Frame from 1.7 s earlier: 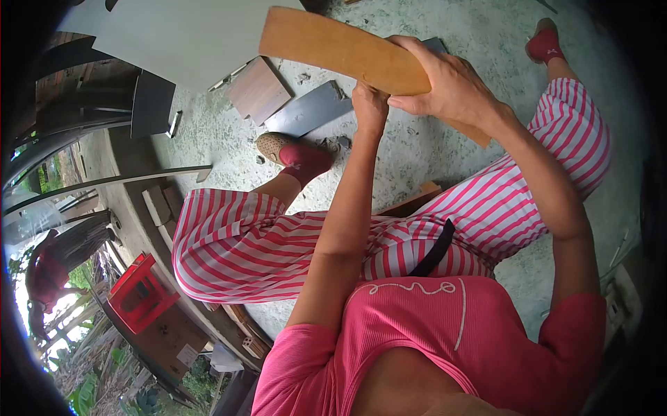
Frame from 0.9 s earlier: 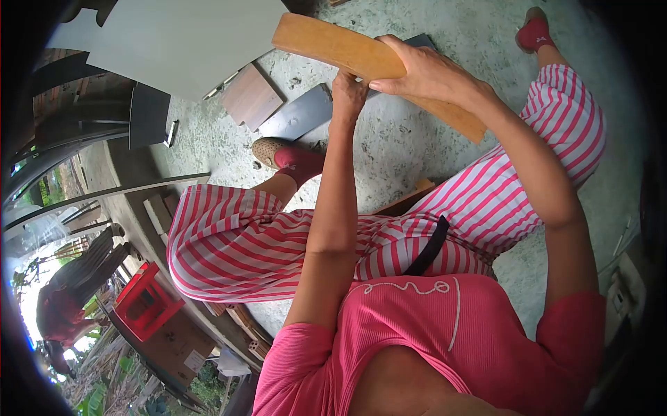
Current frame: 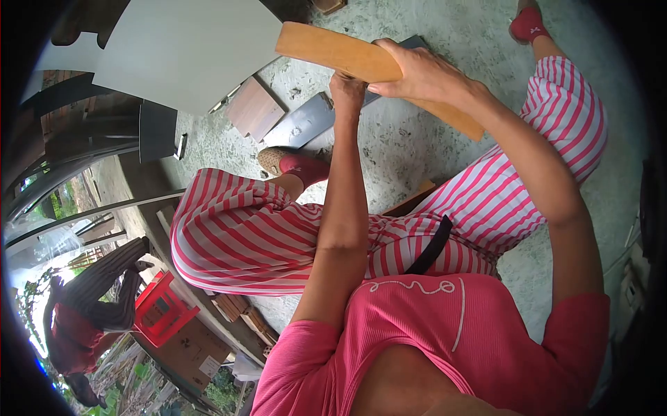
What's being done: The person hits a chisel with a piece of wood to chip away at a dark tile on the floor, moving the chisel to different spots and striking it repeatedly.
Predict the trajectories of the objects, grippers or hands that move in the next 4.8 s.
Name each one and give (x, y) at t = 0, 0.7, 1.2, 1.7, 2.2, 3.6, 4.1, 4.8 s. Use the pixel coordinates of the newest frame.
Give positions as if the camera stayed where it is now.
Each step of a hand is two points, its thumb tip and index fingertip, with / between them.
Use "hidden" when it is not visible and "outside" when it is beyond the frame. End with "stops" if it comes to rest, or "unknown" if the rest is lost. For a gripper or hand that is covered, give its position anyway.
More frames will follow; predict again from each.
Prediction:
curved light-brown wooden block: (388, 67) (387, 52) (395, 72) (387, 46) (387, 76) (411, 65) (419, 55) (418, 58)
chisel with white-banded wooden handle: (345, 70) (351, 72) (352, 78) (354, 72) hidden (354, 92) (383, 116) (334, 96)
left hand: (371, 67)/(363, 62) (371, 65)/(362, 63) (374, 72)/(366, 67) (375, 70)/(363, 65) (371, 71)/(364, 67) (373, 87)/(366, 86) (399, 111)/(384, 102) (345, 82)/(333, 86)
right hand: (378, 91)/(378, 50) (381, 84)/(380, 31) (385, 96)/(392, 58) (379, 84)/(388, 26) (385, 104)/(383, 58) (386, 78)/(402, 44) (391, 65)/(407, 38) (391, 73)/(411, 42)

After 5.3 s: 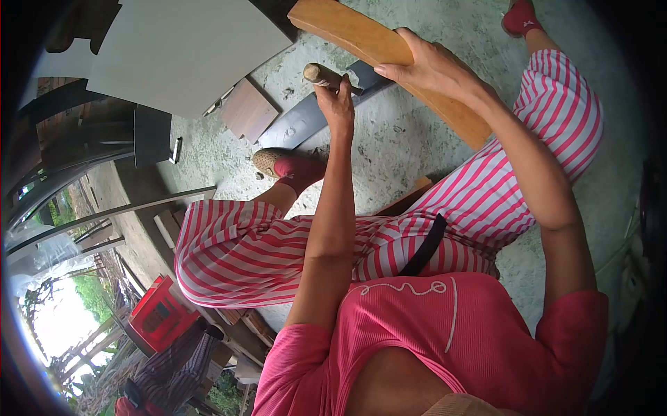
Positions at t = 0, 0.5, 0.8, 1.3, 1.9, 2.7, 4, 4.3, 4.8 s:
curved light-brown wooden block: (401, 58) (401, 35) (390, 38) (392, 62) (401, 64) (442, 40) (425, 64) (425, 64) (435, 61)
chisel with white-banded wooden handle: (331, 81) (342, 68) (353, 66) (358, 72) (366, 73) (361, 71) (337, 79) (344, 77) (358, 54)
left hand: (347, 76)/(335, 76) (359, 69)/(344, 67) (367, 71)/(350, 66) (370, 73)/(355, 67) (376, 75)/(363, 68) (371, 75)/(359, 70) (353, 79)/(344, 73) (357, 77)/(345, 69) (374, 62)/(357, 54)
right hand: (377, 74)/(397, 40) (373, 54)/(393, 11) (366, 67)/(384, 18) (378, 78)/(389, 42) (378, 78)/(399, 56) (421, 22)/outside (406, 54)/(414, 44) (405, 51)/(415, 43) (419, 47)/(425, 39)

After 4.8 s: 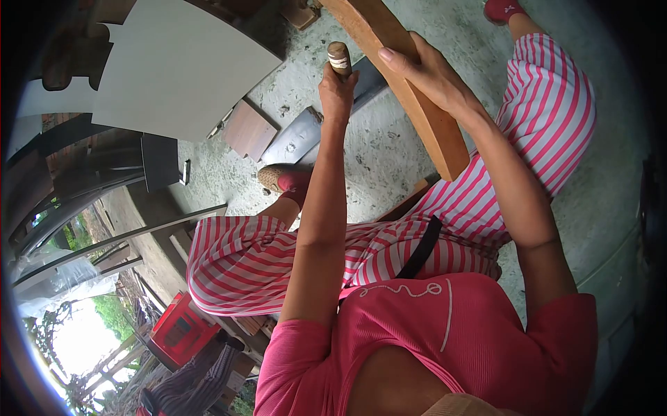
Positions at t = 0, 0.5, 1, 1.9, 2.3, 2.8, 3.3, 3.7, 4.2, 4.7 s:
curved light-brown wooden block: (404, 69) (441, 32) (407, 34) (385, 61) (389, 55) (390, 62) (387, 60) (383, 52) (373, 45) (378, 44)
chisel with white-banded wooden handle: (341, 68) (345, 60) (344, 66) (391, 124) (372, 109) (339, 83) stops
left hand: (356, 74)/(339, 68) (360, 69)/(342, 66) (357, 73)/(341, 70) (396, 129)/(396, 114) (379, 112)/(369, 96) (352, 90)/(338, 75) (356, 85)/(340, 75) (356, 83)/(338, 77) stops
right hand: (381, 60)/(395, 46) outside (358, 2)/outside (354, 62)/(372, 46) (360, 54)/(378, 40) (360, 61)/(378, 44) (357, 62)/(378, 45) (348, 56)/(372, 31) (336, 53)/(360, 20) (338, 45)/(373, 11)

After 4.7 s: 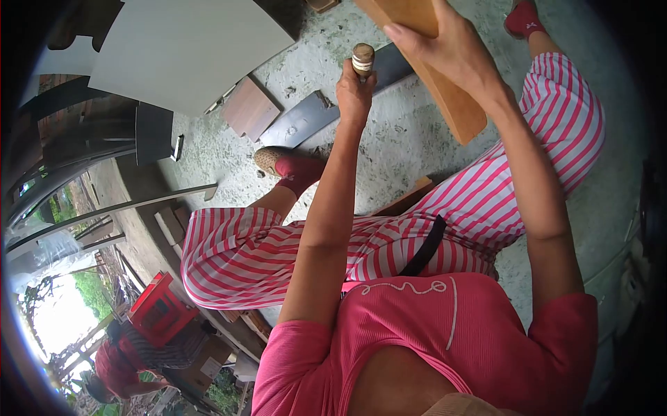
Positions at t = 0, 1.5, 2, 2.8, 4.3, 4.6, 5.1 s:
curved light-brown wooden block: (422, 36) (406, 66) (404, 69) (409, 62) (414, 59) (448, 35) (434, 39)
chisel with white-banded wooden handle: (363, 69) (390, 102) (401, 120) (321, 88) (368, 60) stops
left hand: (373, 75)/(358, 69) (400, 111)/(394, 93) (409, 124)/(409, 117) (336, 86)/(324, 84) (381, 62)/(367, 57) (375, 68)/(361, 61) (377, 69)/(362, 63)
right hand: (384, 28)/(420, 3) (382, 66)/(398, 52) (380, 73)/(398, 59) (385, 60)/(402, 49) (391, 63)/(412, 45) (414, 5)/outside (401, 35)/(414, 17)

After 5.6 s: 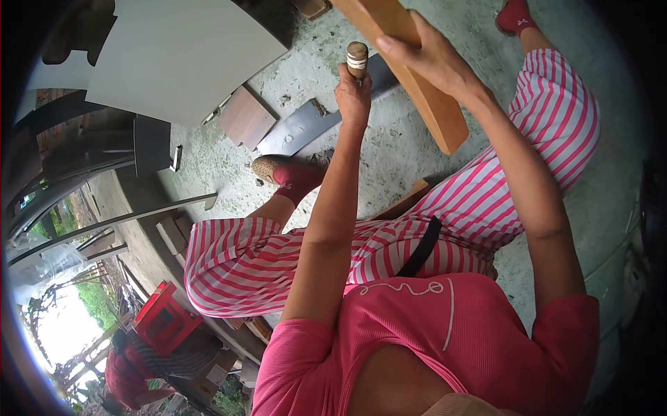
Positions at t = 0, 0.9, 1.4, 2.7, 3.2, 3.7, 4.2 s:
curved light-brown wooden block: (406, 50) (411, 66) stops
chisel with white-banded wooden handle: (357, 69) (384, 87) (403, 113) (309, 102) (319, 95) (330, 95) (338, 92)
left hand: (368, 76)/(353, 72) (401, 87)/(386, 80) (419, 119)/(419, 110) (316, 89)/(312, 96) (330, 84)/(320, 86) (345, 84)/(334, 87) (350, 95)/(339, 96)
right hand: (379, 47)/(394, 23) (384, 64)/(399, 54) (388, 65)/(405, 50) (386, 65)/(406, 47) (386, 63)/(405, 48) (386, 66)/(407, 49) (386, 67)/(411, 54)

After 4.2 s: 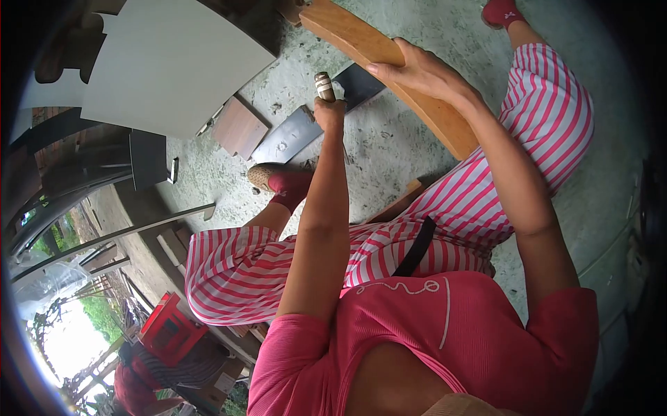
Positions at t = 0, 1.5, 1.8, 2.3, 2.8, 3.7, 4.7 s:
curved light-brown wooden block: (396, 69) (397, 67) (394, 67) (391, 68) (394, 69) (396, 71) (405, 53)
chisel with white-banded wooden handle: (327, 98) (331, 99) (311, 109) (284, 91) (318, 82) (324, 78) (346, 68)
left hand: (339, 99)/(329, 101) (346, 99)/(331, 99) (314, 93)/(306, 99) (283, 80)/(276, 83) (328, 72)/(313, 73) (335, 75)/(319, 69) (357, 73)/(343, 64)
right hand: (370, 73)/(395, 56) (373, 72)/(398, 57) (370, 74)/(394, 58) (367, 77)/(389, 57) (371, 75)/(392, 57) (371, 79)/(395, 60) (378, 53)/(390, 26)

